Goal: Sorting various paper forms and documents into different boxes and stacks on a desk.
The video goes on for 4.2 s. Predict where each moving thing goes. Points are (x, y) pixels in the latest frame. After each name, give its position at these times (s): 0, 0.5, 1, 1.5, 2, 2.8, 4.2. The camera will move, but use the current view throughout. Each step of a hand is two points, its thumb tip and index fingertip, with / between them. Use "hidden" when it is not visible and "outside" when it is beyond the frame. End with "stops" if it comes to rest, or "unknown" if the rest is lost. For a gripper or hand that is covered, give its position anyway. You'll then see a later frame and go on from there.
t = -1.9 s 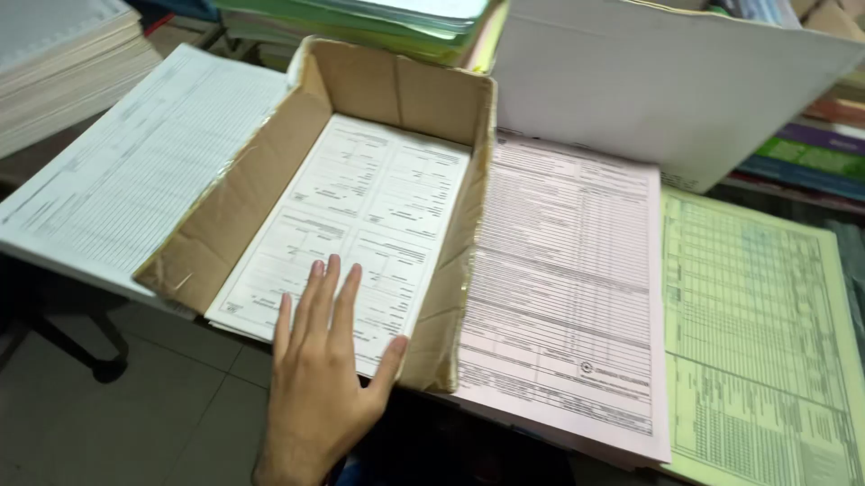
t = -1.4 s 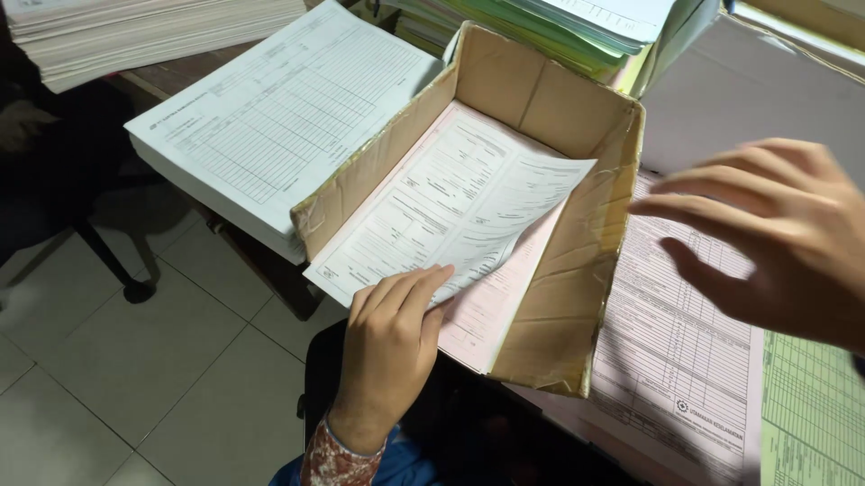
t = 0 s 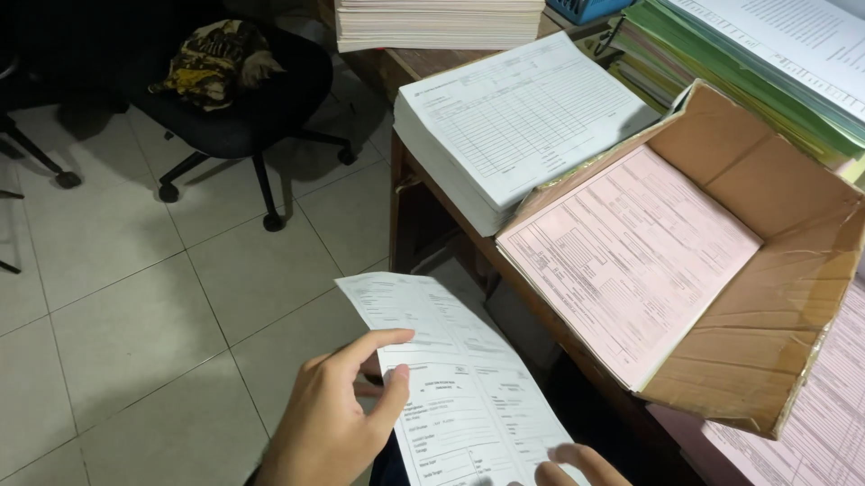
white four-panel form: (459, 392) (404, 319) (473, 101) (529, 78) (541, 117) (524, 117) (529, 112)
left hand: (407, 371)/(420, 342) (367, 278)/(410, 283) (392, 8)/outside (465, 8)/outside (408, 152)/(454, 93) (406, 127)/(435, 94) (608, 327)/(614, 273)

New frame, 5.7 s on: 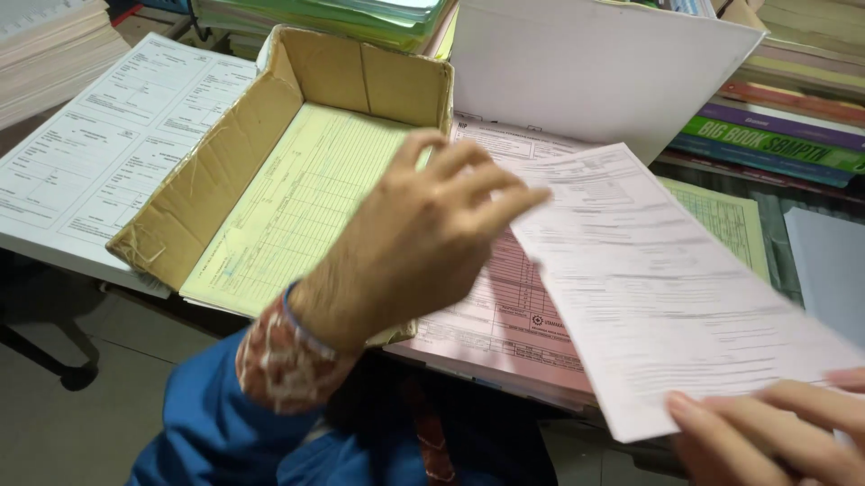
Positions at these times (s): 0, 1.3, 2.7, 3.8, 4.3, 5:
pink printed form: (662, 290) (521, 247) stops
yellow ruled form: (297, 203) (297, 203) (297, 203) (605, 261) (863, 257) (722, 284)
left hand: (506, 205)/(544, 185) (497, 407)/(497, 332) (334, 320)/(294, 266) (448, 422)/(475, 363) (710, 327)/(794, 290) (638, 303)/(665, 305)
right hand: (689, 437)/(677, 395) (513, 374)/(536, 377) (567, 362)/(563, 275) (799, 236)/(794, 222) outside (728, 423)/(755, 366)

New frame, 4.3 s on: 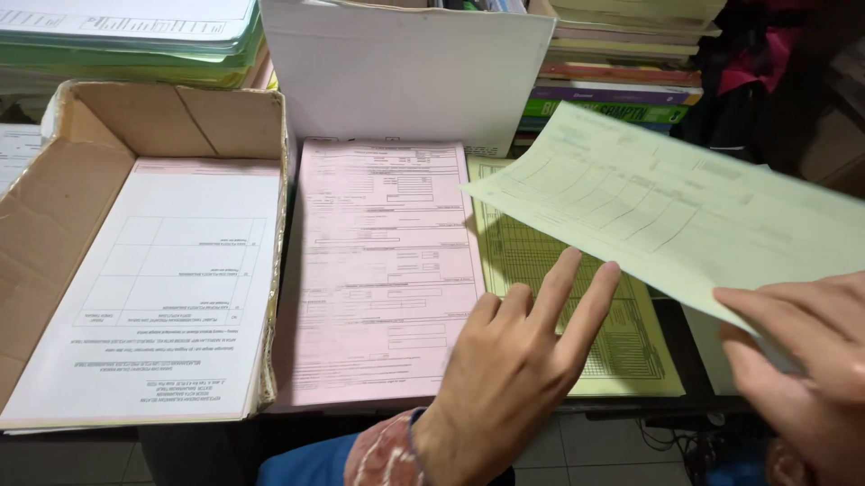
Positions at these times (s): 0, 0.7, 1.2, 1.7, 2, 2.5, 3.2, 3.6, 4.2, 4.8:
yellow ruled form: (676, 209) (575, 261) (584, 269) (575, 269) (574, 270) (570, 274) (564, 265) (564, 265) (564, 265) hidden
white document with table: (169, 290) (169, 290) (169, 290) (169, 290) (169, 290) (169, 290) (169, 290) (169, 290) (175, 287) (83, 459)
left hand: (557, 313)/(609, 263) (514, 296)/(536, 292) (584, 439)/(599, 349) (540, 399)/(556, 353) (538, 403)/(557, 357) (538, 408)/(554, 356) (549, 406)/(567, 355) (249, 397)/(228, 359) (179, 403)/(148, 365) outside
right hand: (734, 321)/(724, 294) (593, 400)/(600, 340) (695, 244)/(688, 214) (710, 171)/(698, 147) (637, 170)/(614, 155) (617, 177)/(595, 155) (617, 177)/(601, 156) unknown

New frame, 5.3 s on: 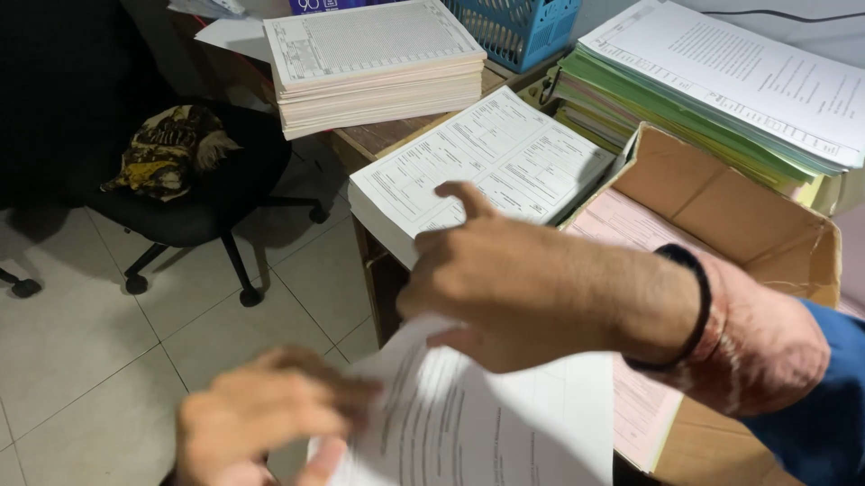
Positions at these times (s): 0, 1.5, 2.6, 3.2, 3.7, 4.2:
white document with table: (487, 412) (490, 184) (485, 180) (485, 185) (490, 174) (490, 174)
left hand: (327, 454)/(346, 419) (445, 215)/(439, 187) (418, 175)/(400, 155) (410, 176)/(398, 148) (440, 202)/(403, 163) (632, 398)/(624, 339)
right hand: (427, 342)/(411, 327) (568, 130)/(572, 75) (596, 175)/(555, 125) (604, 173)/(553, 132) (616, 141)/(576, 79) (711, 288)/(662, 216)

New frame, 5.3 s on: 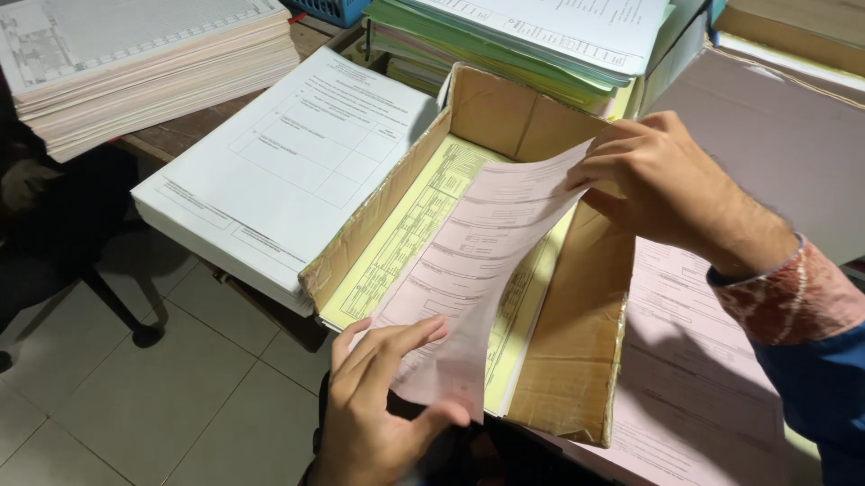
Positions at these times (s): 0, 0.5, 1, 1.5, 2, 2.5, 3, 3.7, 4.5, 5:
pink printed form: (473, 263) (749, 289) (759, 340) (768, 393) (710, 355) (701, 354) (761, 347) stops
yellow form with dense grid: (412, 229) (412, 229) (412, 229) (412, 229) (412, 229) (412, 229) (412, 229) (455, 235) (598, 369) (785, 452)
left hand: (470, 417)/(437, 327) (549, 357)/(576, 348) (749, 416)/(786, 391) (695, 481)/outside (622, 467)/(648, 448) (614, 464)/(645, 446) (553, 432)/(532, 361) (456, 364)/(462, 320) outside (813, 454)/(858, 450)
right hand: (584, 206)/(572, 186) outside unknown

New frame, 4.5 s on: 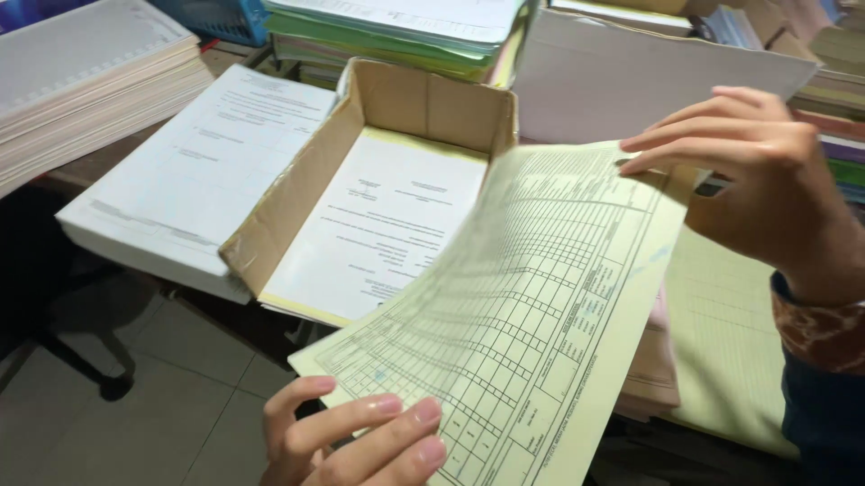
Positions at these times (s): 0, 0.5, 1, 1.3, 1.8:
yellow form with dense grid: (527, 311) (762, 346) outside outside (816, 310)
left hand: (424, 458)/(443, 443) (637, 303)/(664, 289) (730, 333)/(747, 330) (736, 341)/(800, 293) (725, 353)/(747, 350)

